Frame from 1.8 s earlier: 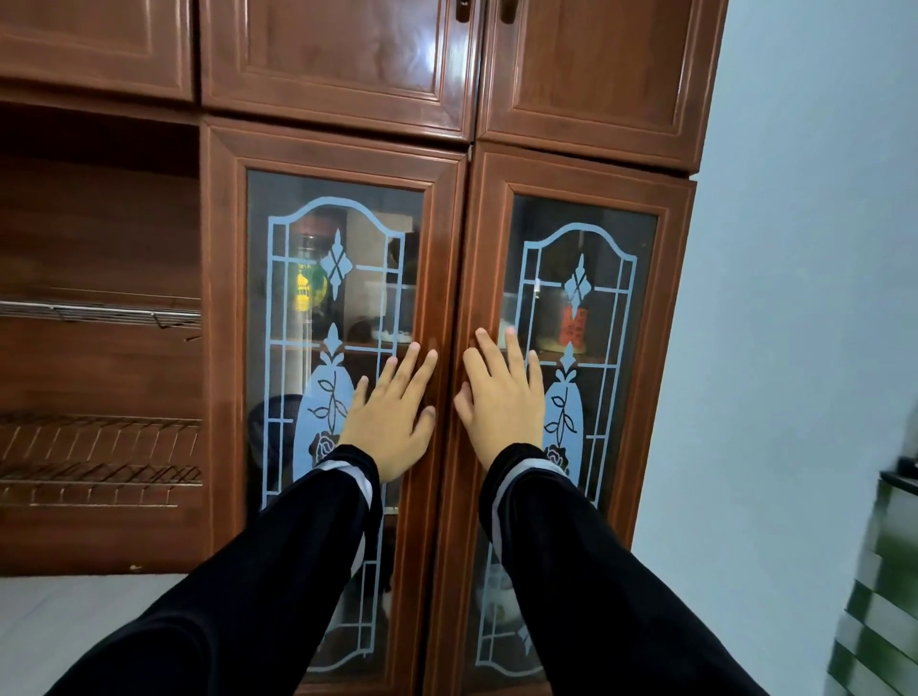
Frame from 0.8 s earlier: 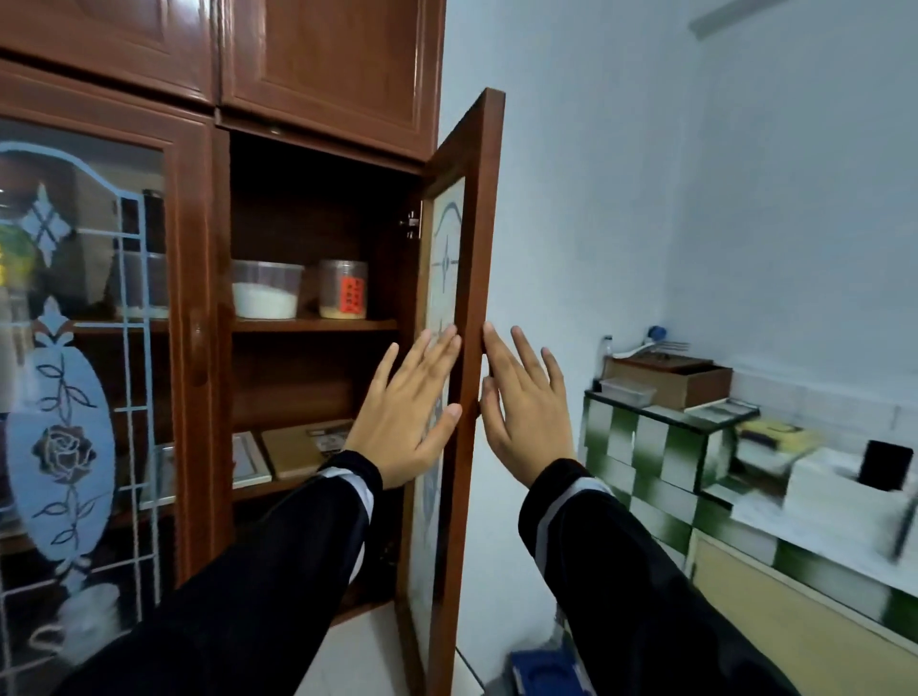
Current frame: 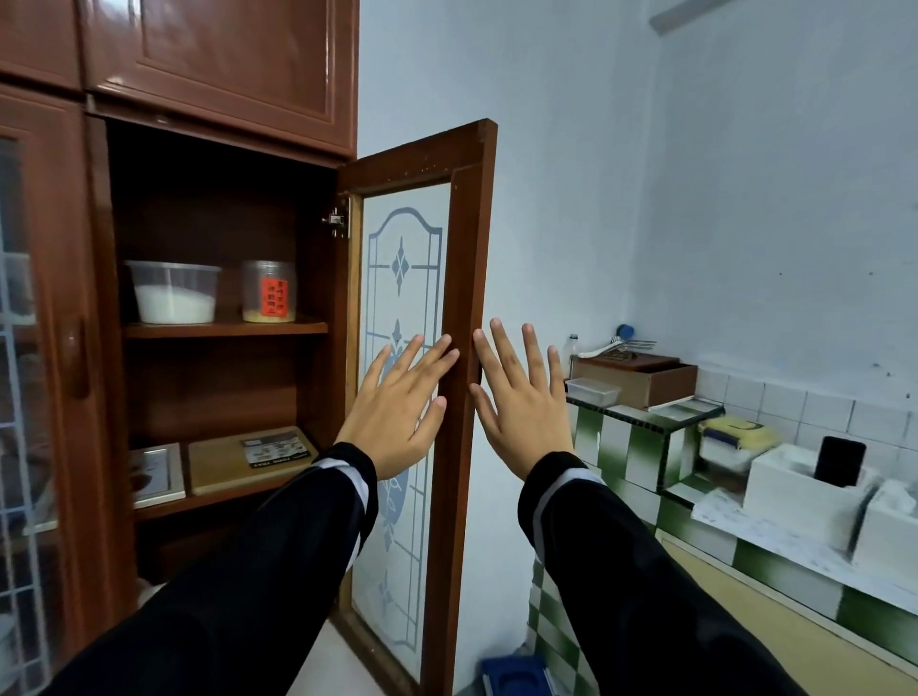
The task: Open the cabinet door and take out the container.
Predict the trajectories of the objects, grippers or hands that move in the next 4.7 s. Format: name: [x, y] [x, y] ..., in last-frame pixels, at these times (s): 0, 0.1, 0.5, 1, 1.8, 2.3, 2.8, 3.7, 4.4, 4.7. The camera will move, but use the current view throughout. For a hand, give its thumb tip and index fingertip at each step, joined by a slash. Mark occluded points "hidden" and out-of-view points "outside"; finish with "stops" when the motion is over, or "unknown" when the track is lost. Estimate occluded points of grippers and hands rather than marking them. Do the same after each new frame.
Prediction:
glass cabinet door with rose pattern: [43, 431] [43, 431] [43, 431] [43, 431] [43, 431] outside outside outside outside outside
left hand: [442, 395]/[452, 346] [439, 397]/[451, 346] [393, 396]/[401, 364] [181, 409]/[189, 378] [76, 365]/[43, 310] [83, 366]/[46, 304] [38, 389]/[6, 311] outside unknown
right hand: [478, 384]/[487, 331] [475, 385]/[486, 331] [447, 389]/[463, 338] [280, 403]/[296, 366] [140, 385]/[148, 336] [127, 394]/[132, 340] [108, 410]/[107, 348] outside outside outside

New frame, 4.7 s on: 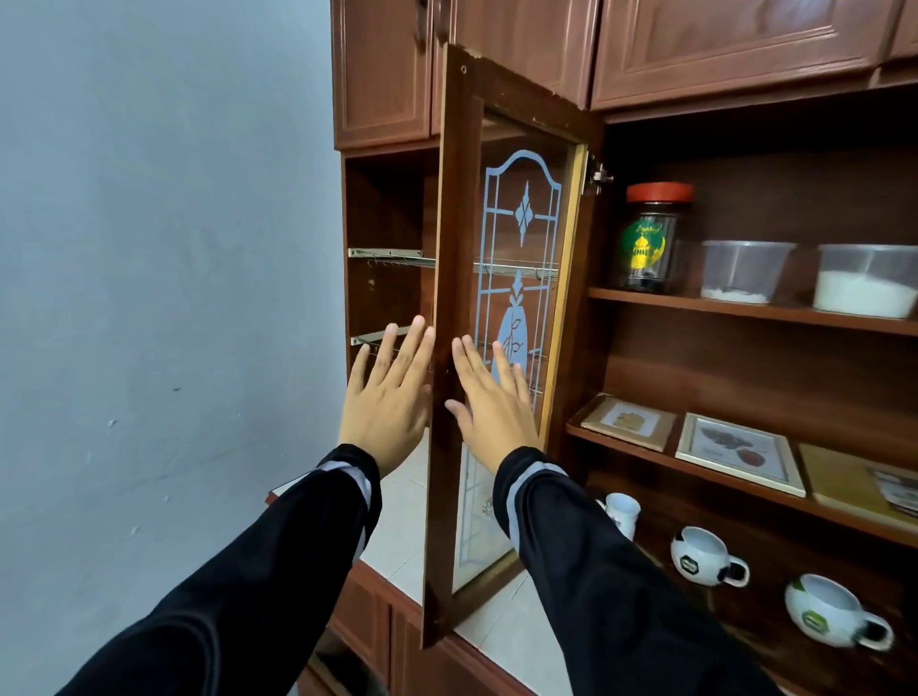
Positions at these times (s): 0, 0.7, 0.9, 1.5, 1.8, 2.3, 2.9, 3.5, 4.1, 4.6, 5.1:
glass cabinet door with rose pattern: [508, 359] [503, 402] stops
clear plastic tub of white powder: [868, 280] [868, 280] [868, 280] [868, 280] [868, 280] [868, 280] [884, 280] [872, 279] [793, 367] [711, 497] [700, 610]
small clear jar with orange label: outside outside outside outside outside outside outside outside outside [901, 541] outside
left hand: [422, 386]/[424, 334] [453, 408]/[456, 357] [486, 414]/[491, 385] [711, 403]/[721, 407] [833, 363]/[837, 348] outside/[874, 232] outside/[863, 250] outside/[855, 250] [849, 394]/[772, 347] [764, 549]/[686, 489] [752, 683]/[675, 603]
right hand: [449, 393]/[461, 334] [475, 401]/[489, 347] [521, 409]/[532, 363] [806, 440]/[832, 415] outside outside outside outside [911, 391]/outside [830, 544]/outside outside/[917, 694]

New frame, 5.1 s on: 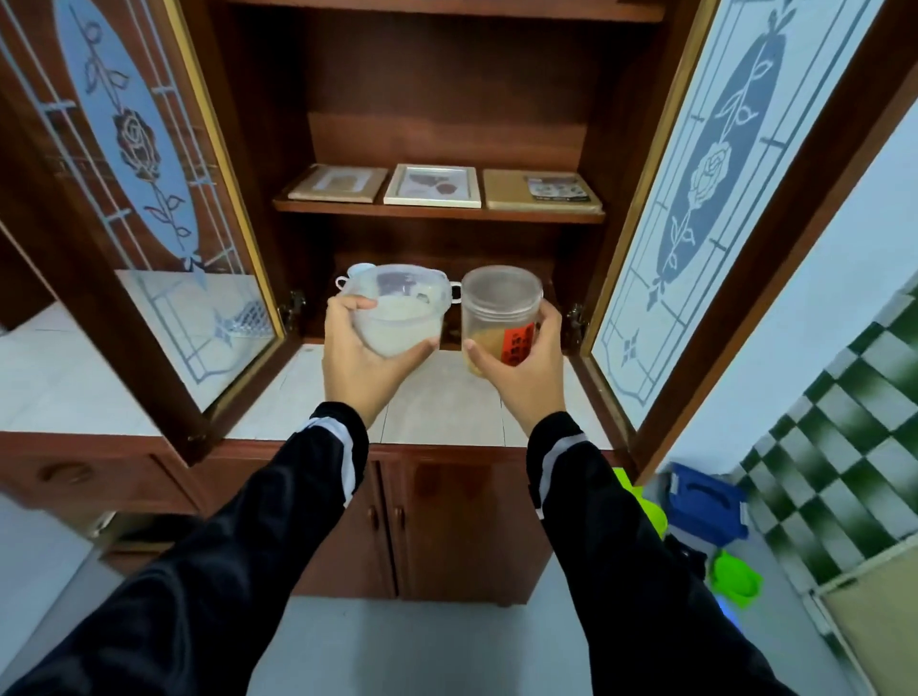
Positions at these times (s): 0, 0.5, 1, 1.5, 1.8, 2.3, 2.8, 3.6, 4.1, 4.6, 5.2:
clear plastic tub of white powder: [397, 309] [399, 369] [310, 453] [95, 552] outside outside outside outside [53, 311] [64, 318] [70, 320]
small clear jar with orange label: [501, 317] [500, 360] [416, 414] [256, 473] [75, 554] outside [5, 377] [91, 314] [118, 320] [126, 320] [126, 326]
left hand: [434, 340]/[373, 309] [446, 394]/[381, 374] [362, 478]/[290, 470] [161, 576]/[36, 598] outside outside outside [11, 324]/outside [49, 317]/[14, 307] [57, 327]/[24, 314] [48, 326]/[23, 307]
right hand: [468, 343]/[522, 298] [475, 394]/[519, 340] [397, 460]/[434, 391] [231, 538]/[274, 444] [23, 643]/[94, 516] outside outside/[24, 359] [48, 329]/[106, 299] [78, 332]/[126, 309] [84, 331]/[134, 311] [70, 333]/[149, 322]

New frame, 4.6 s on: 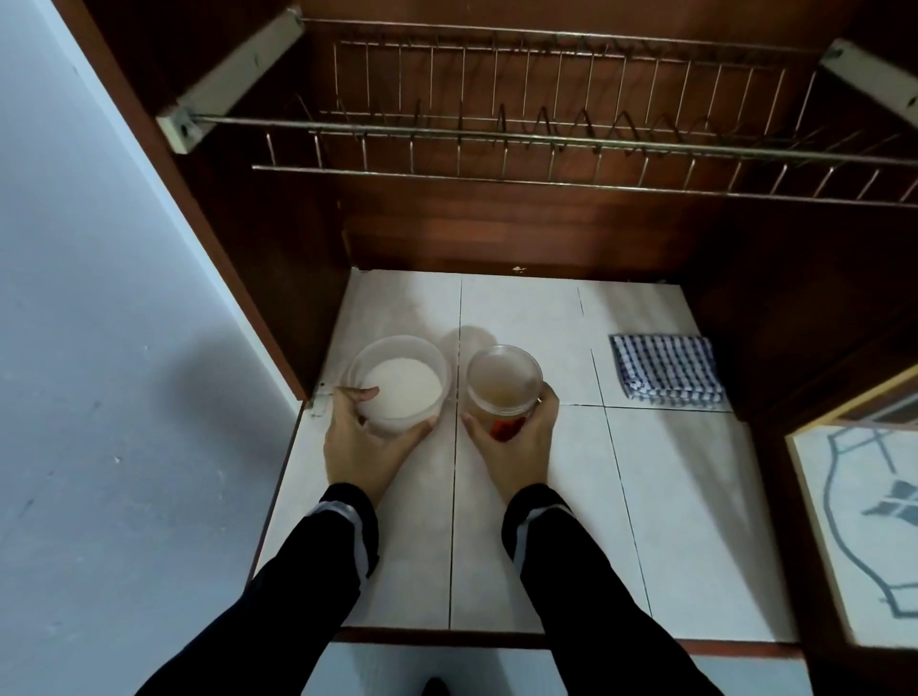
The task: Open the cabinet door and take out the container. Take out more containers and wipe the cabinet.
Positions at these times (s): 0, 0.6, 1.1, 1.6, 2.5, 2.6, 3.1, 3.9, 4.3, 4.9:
left hand: [435, 419]/[374, 394] [430, 422]/[366, 380] [468, 510]/[435, 462] [561, 669]/[532, 613] outside outside outside outside outside unknown
right hand: [461, 419]/[523, 381] [466, 433]/[539, 395] [523, 515]/[570, 459] outside/[688, 668] outside outside outside outside outside unknown

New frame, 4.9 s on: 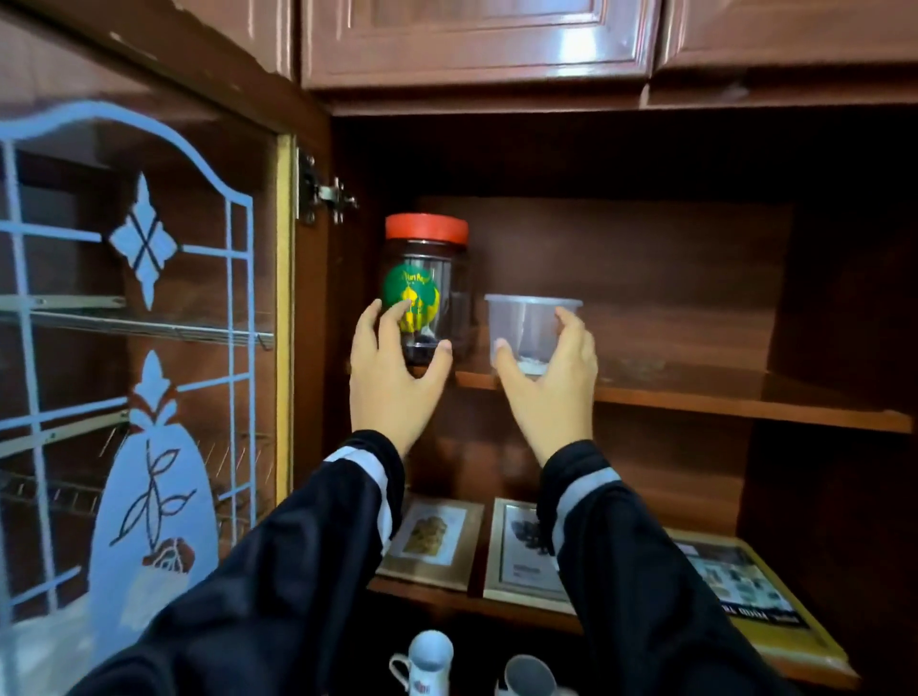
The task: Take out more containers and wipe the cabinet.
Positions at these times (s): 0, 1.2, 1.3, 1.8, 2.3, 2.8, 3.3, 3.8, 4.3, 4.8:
large jar with red lid and green label: [425, 290] [432, 282] [434, 279] [434, 347] [404, 650] outside outside hidden outside outside
nearly empty clear plastic tub: [529, 333] [535, 320] [542, 320] [583, 389] [612, 666] outside outside hidden outside outside
left hand: [443, 342]/[407, 302] [472, 327]/[383, 269] [474, 332]/[384, 273] [489, 426]/[364, 360] outside/[308, 681] outside unknown
right hand: [502, 344]/[553, 310] [508, 325]/[563, 290] [509, 328]/[569, 292] [540, 416]/[618, 367] outside/[676, 682] outside unknown

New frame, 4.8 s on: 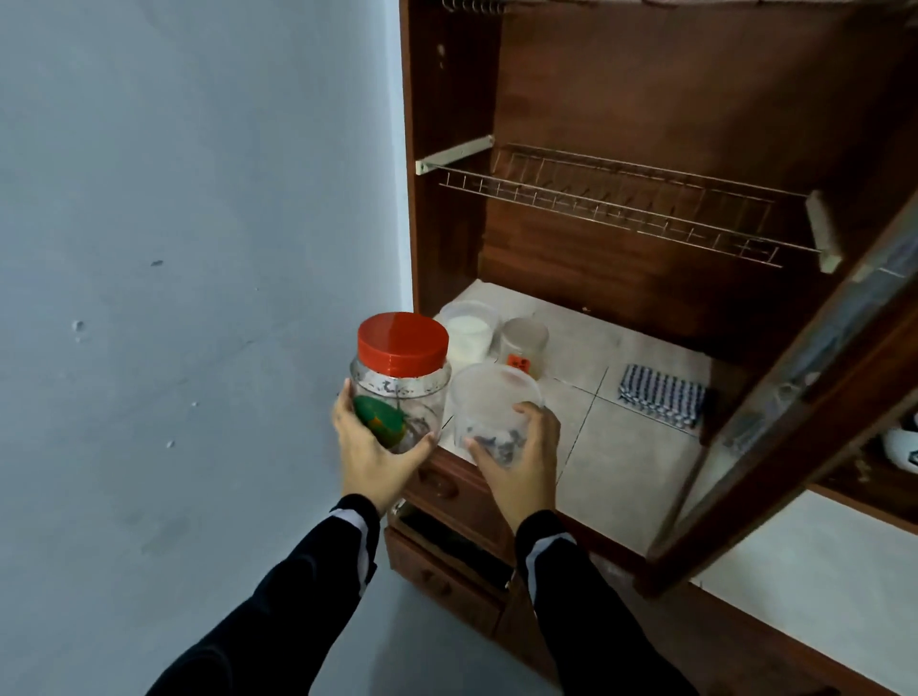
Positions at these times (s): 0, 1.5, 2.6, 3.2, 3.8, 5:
large jar with red lid and green label: [400, 382] [429, 341] [422, 335] stops
nearly empty clear plastic tub: [495, 410] [489, 379] [501, 388] stops
left hand: [436, 433]/[353, 377] [442, 388]/[401, 333] [542, 342]/[550, 313] [593, 340]/[597, 317] [593, 388]/[594, 364] [590, 392]/[595, 367]
right hand: [470, 444]/[511, 408] [461, 401]/[501, 381] [581, 382]/[616, 378] [619, 374]/[656, 374] [627, 386]/[665, 381] [618, 412]/[632, 418]

